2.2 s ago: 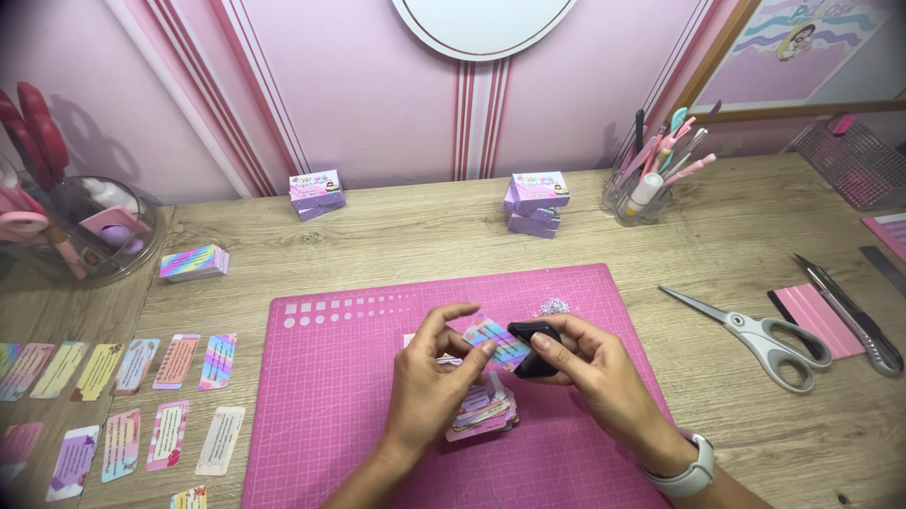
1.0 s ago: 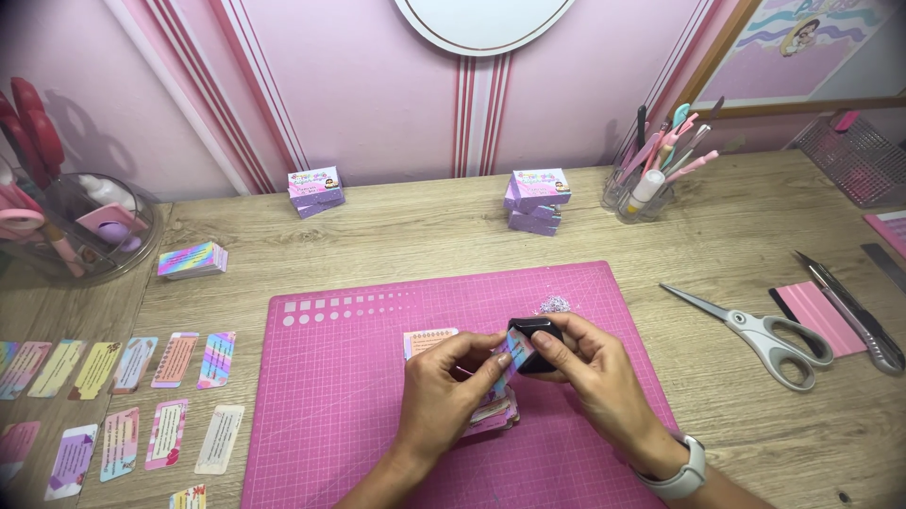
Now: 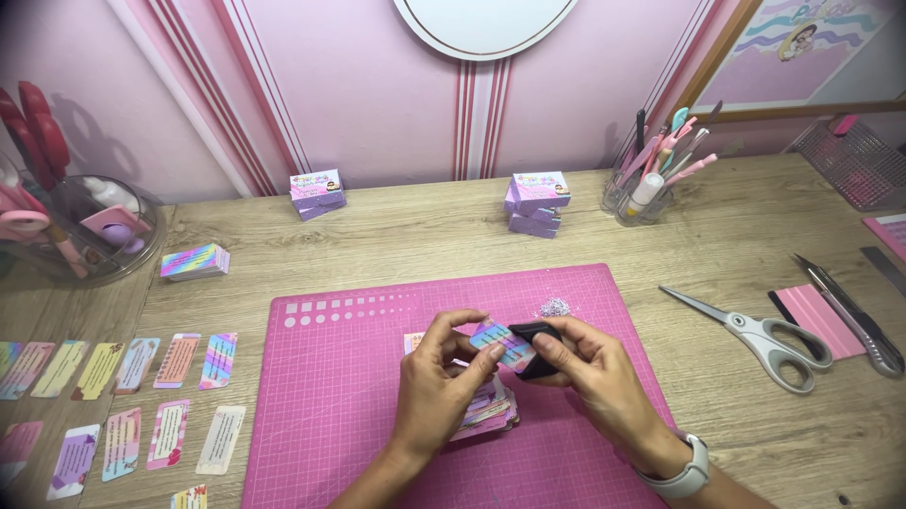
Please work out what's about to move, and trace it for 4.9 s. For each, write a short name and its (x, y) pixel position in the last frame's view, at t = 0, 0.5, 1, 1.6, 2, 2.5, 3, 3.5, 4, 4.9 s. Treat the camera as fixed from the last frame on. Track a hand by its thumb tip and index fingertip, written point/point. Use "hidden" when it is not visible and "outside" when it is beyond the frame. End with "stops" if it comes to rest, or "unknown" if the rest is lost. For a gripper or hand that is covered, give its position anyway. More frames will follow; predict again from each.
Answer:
black corner rounder punch: (537, 351) (548, 332) (542, 340) (534, 345) (535, 344) (536, 349) (534, 352) (540, 345) (541, 342) (563, 324)
rainbow striped card: (501, 345) (477, 392) (477, 392) (477, 392) hidden hidden hidden hidden hidden hidden
orange card with lilac border: (413, 342) (422, 336) (429, 332) (502, 348) (508, 352) (490, 354) (497, 347) (512, 363) (503, 353) (482, 395)
left hand: (503, 351)/(489, 319) (463, 355)/(461, 314) (431, 334)/(424, 318) (497, 347)/(498, 339) (503, 353)/(503, 340) (501, 353)/(499, 313) (506, 356)/(480, 318) (516, 370)/(488, 331) (502, 355)/(504, 342) (499, 386)/(500, 308)
right hand: (538, 342)/(524, 330) (557, 321)/(542, 313) (548, 330)/(538, 319) (537, 341)/(524, 324) (535, 341)/(518, 324) (539, 343)/(523, 326) (535, 347)/(521, 330) (545, 336)/(529, 325) (545, 333)/(530, 322) (573, 310)/(554, 306)

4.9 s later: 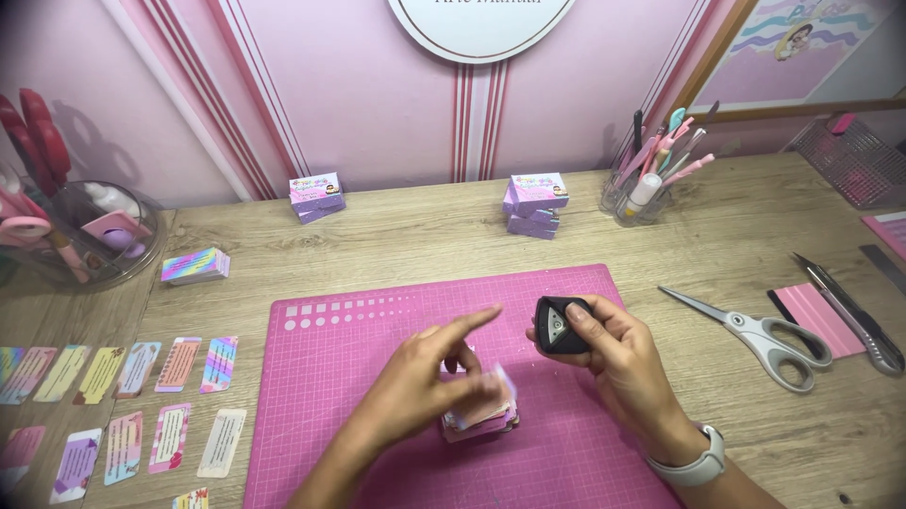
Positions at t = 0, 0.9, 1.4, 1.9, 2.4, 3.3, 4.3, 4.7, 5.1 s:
black corner rounder punch: (562, 325) (544, 337) (535, 345) (534, 353) (533, 354) (532, 354) (536, 345) (552, 332) (545, 339)
light blue card: hidden (431, 321) (508, 347) (500, 355) (498, 350) (505, 374) (485, 346) (480, 406) (480, 406)
left hand: (498, 387)/(499, 310) (428, 327)/(427, 316) (505, 357)/(497, 346) (502, 355)/(486, 314) (501, 352)/(479, 328) (511, 364)/(501, 358) (491, 347)/(482, 317) (487, 365)/(483, 334) (443, 358)/(430, 345)
right hand: (571, 311)/(553, 307) (548, 326)/(538, 316) (537, 340)/(521, 323) (535, 346)/(517, 331) (533, 347)/(518, 332) (531, 350)/(518, 332) (541, 339)/(527, 325) (562, 321)/(544, 312) (553, 327)/(539, 317)

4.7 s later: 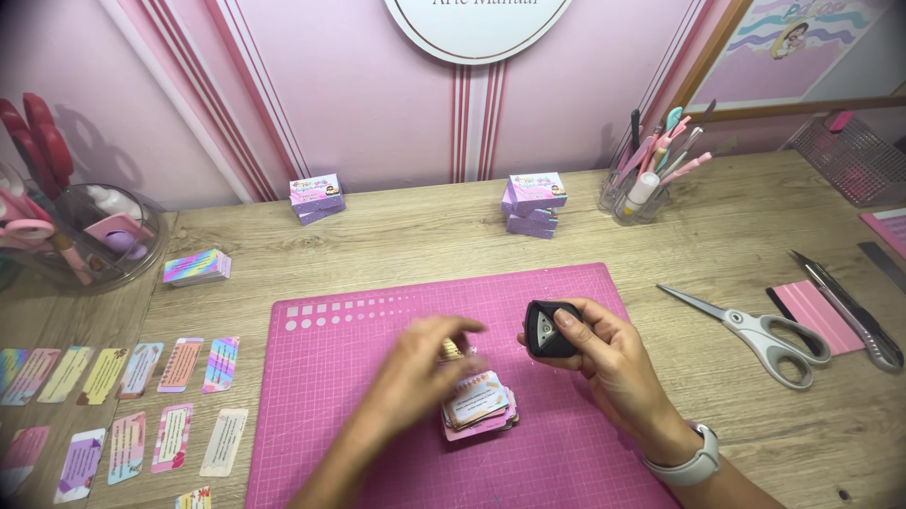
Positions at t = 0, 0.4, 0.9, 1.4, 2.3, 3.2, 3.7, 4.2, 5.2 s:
black corner rounder punch: (551, 329) (544, 336) (536, 339) (535, 343) (528, 354) (536, 348) stops
yellow card with brown corners: (452, 348) (444, 349) (472, 337) (500, 355) (489, 352) (508, 364) (498, 359) stops
left hand: (486, 363)/(483, 332) (443, 356)/(430, 343) (463, 337)/(458, 330) (501, 351)/(497, 347) (500, 356)/(480, 319) (509, 364)/(505, 347) (498, 354)/(496, 340) (508, 363)/(505, 346) (505, 356)/(500, 345)
right hand: (560, 318)/(542, 310) (551, 325)/(538, 314) (542, 331)/(531, 321) (535, 339)/(522, 324) (526, 349)/(510, 334) (534, 341)/(519, 327) stops

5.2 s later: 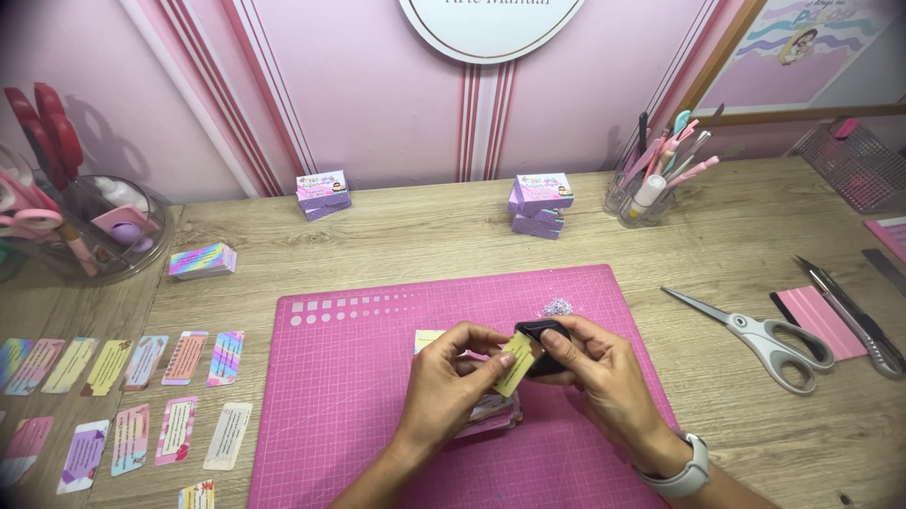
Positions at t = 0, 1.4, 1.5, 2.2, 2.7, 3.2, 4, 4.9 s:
black corner rounder punch: (544, 348) (549, 345) (561, 349) (566, 402) (590, 353) (557, 339) (535, 346) (556, 325)
yellow card with brown corners: (515, 362) (497, 369) (493, 352) (496, 342) (484, 335) (498, 346) (503, 348) (497, 343)
left hand: (512, 356)/(508, 344) (492, 367)/(485, 334) (488, 350)/(484, 342) (500, 348)/(491, 333) (487, 347)/(476, 314) (500, 349)/(485, 342) (511, 355)/(507, 342) (486, 343)/(467, 324)
right hand: (546, 338)/(532, 328) (560, 333)/(539, 321) (572, 325)/(542, 325) (529, 356)/(523, 354) (615, 281)/(554, 315) (568, 318)/(550, 311) (541, 346)/(524, 326) (568, 318)/(552, 309)

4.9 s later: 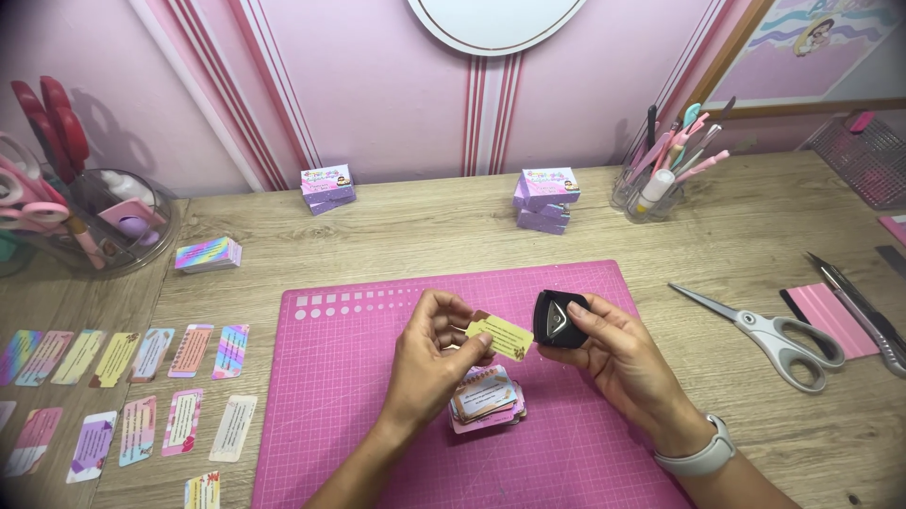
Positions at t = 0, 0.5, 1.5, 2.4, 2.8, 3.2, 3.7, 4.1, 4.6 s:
black corner rounder punch: (559, 320) (561, 318) (547, 328) (549, 330) (540, 343) (537, 343) (542, 335) (537, 340) (539, 347)
yellow card with brown corners: (500, 336) (487, 382) (488, 398) stops
pale yellow card with pastel corners: hidden hidden (462, 315) (493, 330) (506, 337) (503, 337) (491, 336) (512, 344) (496, 346)
left hand: (488, 337)/(470, 318) (497, 370)/(478, 364) (458, 322)/(447, 297) (488, 340)/(491, 292) (504, 341)/(484, 313) (502, 341)/(483, 314) (488, 334)/(499, 292) (515, 353)/(504, 343) (495, 350)/(509, 312)
right hand: (572, 312)/(556, 303) (573, 311)/(556, 301) (555, 328)/(545, 311) (555, 326)/(535, 301) (541, 343)/(528, 319) (540, 341)/(524, 322) (550, 329)/(538, 313) (542, 340)/(532, 320) (543, 343)/(525, 324)

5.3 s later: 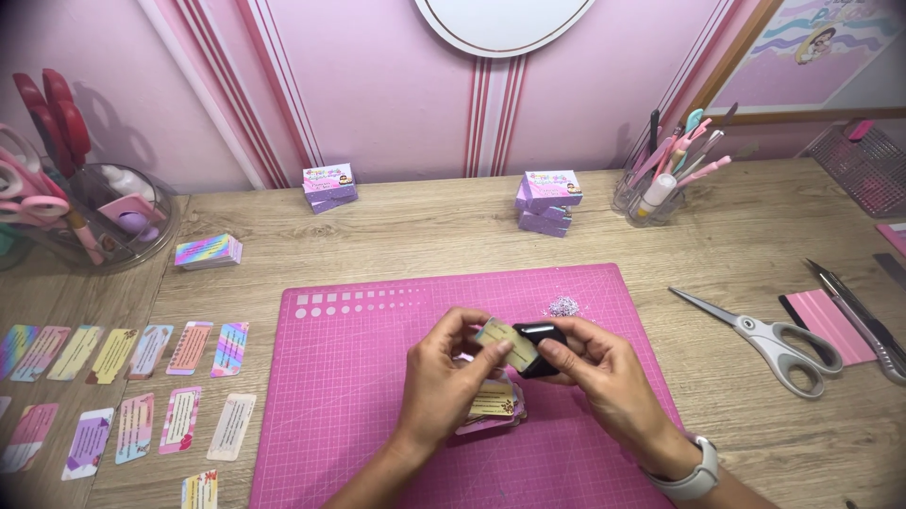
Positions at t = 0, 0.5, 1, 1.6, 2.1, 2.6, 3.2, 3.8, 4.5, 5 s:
black corner rounder punch: (539, 349) (629, 315) stops
pale yellow card with pastel corners: (505, 344) (489, 390) (491, 401) (487, 420) (488, 432) (487, 457) hidden hidden hidden hidden
lilac and white card: hidden hidden hidden (463, 362) (138, 455) hidden hidden hidden hidden hidden
stack of colorful cards: (493, 409) (493, 409) (493, 409) (481, 425) (486, 436) (484, 459) (469, 466) (439, 361) (441, 367) (442, 371)
left hand: (507, 342)/(497, 323) (495, 407)/(492, 353) (467, 380)/(469, 361) (446, 371)/(454, 344) (187, 469)/(187, 407) unknown
right hand: (548, 345)/(535, 324) (624, 297)/(614, 291) (506, 401)/(505, 359) (507, 434)/(476, 402) (489, 467)/(475, 397) (484, 470)/(483, 423) (483, 475)/(464, 422) (471, 377)/(449, 330) (464, 379)/(436, 338) (465, 365)/(483, 348)

